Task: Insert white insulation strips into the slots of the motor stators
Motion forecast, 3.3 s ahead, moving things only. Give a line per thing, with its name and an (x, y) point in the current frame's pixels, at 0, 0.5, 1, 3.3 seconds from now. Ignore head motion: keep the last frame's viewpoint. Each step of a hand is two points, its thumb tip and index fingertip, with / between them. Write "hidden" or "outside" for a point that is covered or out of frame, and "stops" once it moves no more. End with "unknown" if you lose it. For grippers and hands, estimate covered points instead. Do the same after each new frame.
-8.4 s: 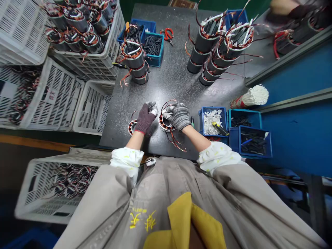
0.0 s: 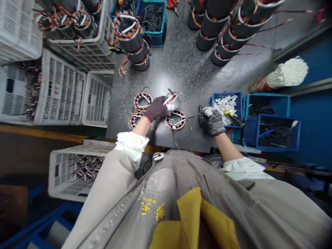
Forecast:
copper-wound motor stator: (170, 102) (163, 96) stops
green and black marker pen: hidden (202, 114) (202, 114) (190, 111)
left hand: (175, 110)/(173, 105) (176, 127)/(176, 123) (168, 120)/(164, 114) (180, 129)/(176, 124)

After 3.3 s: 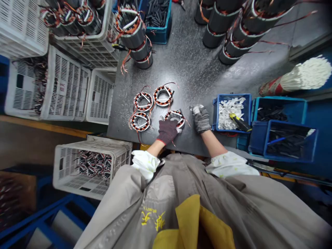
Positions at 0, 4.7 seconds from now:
copper-wound motor stator: (175, 121) (131, 117)
green and black marker pen: (192, 112) (213, 120)
right hand: (189, 103)/(186, 106) (234, 90)/(224, 88)

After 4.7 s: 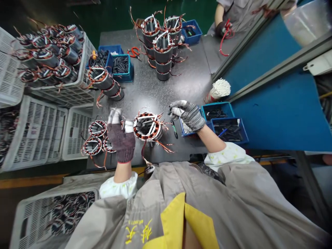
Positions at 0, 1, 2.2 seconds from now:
right hand: (169, 109)/(169, 108) (164, 113)/(164, 113) (162, 119)/(160, 118)

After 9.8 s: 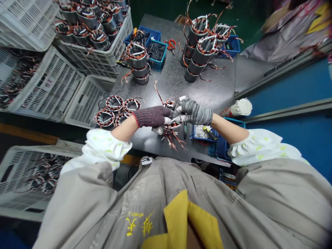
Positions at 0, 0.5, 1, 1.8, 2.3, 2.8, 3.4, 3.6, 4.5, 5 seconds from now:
left hand: (170, 122)/(170, 120) (167, 115)/(168, 110) (170, 122)/(172, 119) (167, 121)/(169, 118) (162, 107)/(158, 101) (163, 114)/(157, 109) (161, 115)/(157, 108) (162, 114)/(158, 108) (161, 110)/(152, 103) (180, 128)/(176, 120)
right hand: (172, 122)/(173, 121) (175, 122)/(172, 120) (177, 119)/(171, 115) (175, 119)/(171, 118) (165, 123)/(166, 119) unknown

